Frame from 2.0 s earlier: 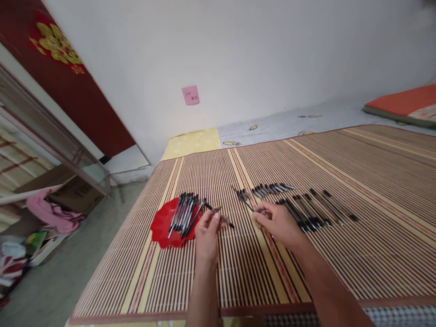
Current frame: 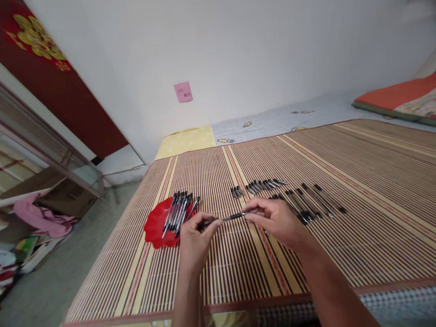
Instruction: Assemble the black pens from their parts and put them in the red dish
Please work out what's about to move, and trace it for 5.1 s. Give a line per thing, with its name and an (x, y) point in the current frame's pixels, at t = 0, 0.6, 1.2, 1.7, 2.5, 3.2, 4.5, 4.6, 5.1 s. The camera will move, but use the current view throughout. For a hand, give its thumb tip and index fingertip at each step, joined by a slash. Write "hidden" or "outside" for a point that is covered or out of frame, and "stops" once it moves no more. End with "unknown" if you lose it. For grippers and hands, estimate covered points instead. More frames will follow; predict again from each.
clear pen barrel with black grip: (221, 221) (222, 220) (213, 213) (213, 214) (190, 212) (201, 212) (244, 215) (241, 212) (186, 211)
clear and black pen cap: (234, 193) (234, 193) (234, 193) (234, 193) (230, 194) (237, 204) (248, 199) (244, 201) hidden
left hand: (221, 219)/(219, 221) (222, 221)/(220, 219) (213, 212)/(208, 208) (211, 214)/(208, 208) (186, 209)/(185, 211) (197, 207)/(195, 210) (244, 227)/(242, 226) (239, 225)/(239, 224) (183, 219)/(184, 217)
right hand: (246, 215)/(242, 214) (245, 209)/(244, 213) (237, 209)/(236, 216) (232, 210)/(239, 225) (232, 196)/(232, 195) (241, 204)/(243, 200) (245, 199)/(245, 199) (243, 200)/(242, 198) (235, 208)/(233, 206)

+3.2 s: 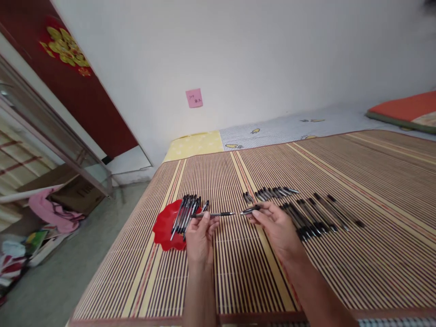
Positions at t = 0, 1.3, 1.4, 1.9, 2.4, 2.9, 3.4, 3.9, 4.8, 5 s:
clear pen barrel with black grip: (213, 215) (257, 221) (254, 219) (196, 214) (197, 215) hidden hidden hidden hidden hidden
clear and black pen cap: (251, 210) (262, 206) (259, 207) hidden hidden hidden hidden hidden hidden hidden
thin black ink refill: hidden hidden hidden hidden hidden (273, 228) (267, 222) (253, 215) (237, 225) (235, 223)
left hand: (210, 211)/(206, 213) (258, 234)/(254, 233) (251, 231)/(251, 230) (193, 222)/(193, 219) (192, 219)/(192, 221) (227, 216)/(223, 231) (228, 218)/(225, 231) (241, 222)/(240, 231) (236, 220)/(231, 226) (232, 217)/(227, 224)
right hand: (254, 211)/(255, 206) (259, 205)/(257, 205) (257, 206)/(255, 205) (248, 214)/(245, 212) (291, 194)/(288, 197) (285, 203)/(281, 204) (270, 229)/(271, 231) (257, 226)/(261, 232) (244, 236)/(246, 235) (245, 231)/(248, 229)

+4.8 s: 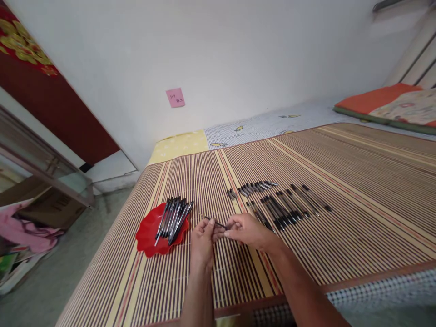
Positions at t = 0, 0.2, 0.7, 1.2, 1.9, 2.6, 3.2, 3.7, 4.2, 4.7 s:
thin black ink refill: (218, 223) (216, 222) (216, 220) (217, 214) (291, 178) (289, 177) (261, 191) (261, 194) (250, 197) hidden
clear pen barrel with black grip: (257, 215) (257, 215) (257, 215) (257, 216) (257, 216) (236, 211) (222, 210) (220, 212) (227, 211) (221, 211)
left hand: (216, 219)/(213, 225) (213, 217)/(210, 224) (211, 216)/(208, 222) (214, 216)/(213, 217) (251, 223)/(261, 219) (237, 212)/(240, 210) (220, 213)/(223, 209) (218, 214)/(221, 211) (224, 216)/(218, 210) (216, 214)/(208, 214)
right hand: (226, 234)/(228, 232) (227, 228)/(229, 226) (222, 222)/(222, 227) (227, 210)/(227, 209) (304, 178)/(302, 183) (302, 178)/(299, 182) (276, 182)/(277, 185) (275, 183)/(277, 185) (251, 195)/(249, 196) (245, 200)/(245, 206)

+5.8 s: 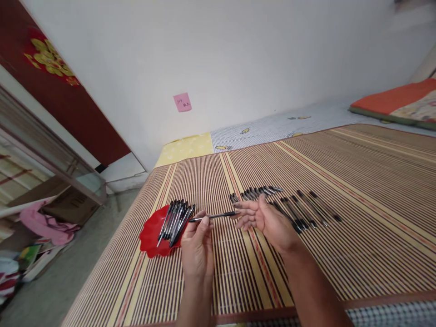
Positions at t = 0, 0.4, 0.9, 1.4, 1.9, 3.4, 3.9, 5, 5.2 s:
clear pen barrel with black grip: (213, 216) (212, 217) (210, 220) (201, 221) (204, 223) (215, 218) (223, 220) (182, 221) hidden
clear and black pen cap: (232, 199) (232, 199) (232, 199) (231, 197) (231, 211) (236, 213) (233, 206) hidden hidden
left hand: (208, 218)/(202, 213) (207, 217)/(202, 213) (208, 216)/(208, 213) (201, 215)/(208, 212) (205, 216)/(210, 213) (214, 219)/(210, 218) (221, 227)/(223, 224) (192, 216)/(190, 227) (201, 214)/(200, 231)
right hand: (255, 195)/(234, 207) (236, 214)/(235, 218) (227, 222)/(233, 235) (233, 198)/(234, 199) (233, 215)/(231, 208) (229, 214)/(233, 212) (235, 213)/(239, 210) (284, 194)/(284, 200) (295, 192)/(293, 198)

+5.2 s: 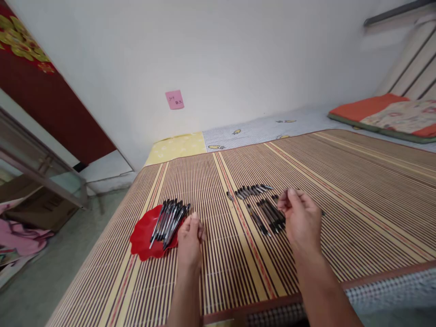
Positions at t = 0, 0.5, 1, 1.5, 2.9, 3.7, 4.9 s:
clear pen barrel with black grip: (258, 220) (258, 220) (252, 219) (229, 219) (213, 222) (206, 216) (202, 216)
thin black ink refill: hidden hidden hidden hidden (242, 216) (226, 218) (218, 213)
left hand: (197, 213)/(196, 230) (196, 211)/(196, 228) (203, 214)/(202, 229) (223, 222)/(223, 222) (211, 219)/(208, 221) (202, 216)/(199, 217) (196, 216)/(195, 212)
right hand: (288, 189)/(285, 195) (263, 224)/(264, 229) (258, 229)/(260, 232) (238, 231)/(243, 235) (254, 224)/(255, 228) (234, 223)/(237, 218) (230, 214)/(230, 214)

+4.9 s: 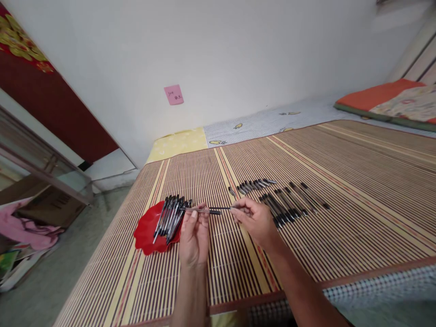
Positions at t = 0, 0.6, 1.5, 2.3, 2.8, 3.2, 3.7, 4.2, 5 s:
clear pen barrel with black grip: (202, 211) (202, 210) (203, 210) (204, 211) (204, 210) (198, 211) (195, 214) (200, 215) (192, 221)
right hand: (231, 209)/(231, 209) (232, 206)/(233, 206) (237, 205)/(238, 201) (234, 209)/(236, 205) (241, 201)/(243, 205) (241, 203)/(241, 200) (238, 207)/(236, 206) (237, 205)/(236, 211) (238, 204)/(246, 217)

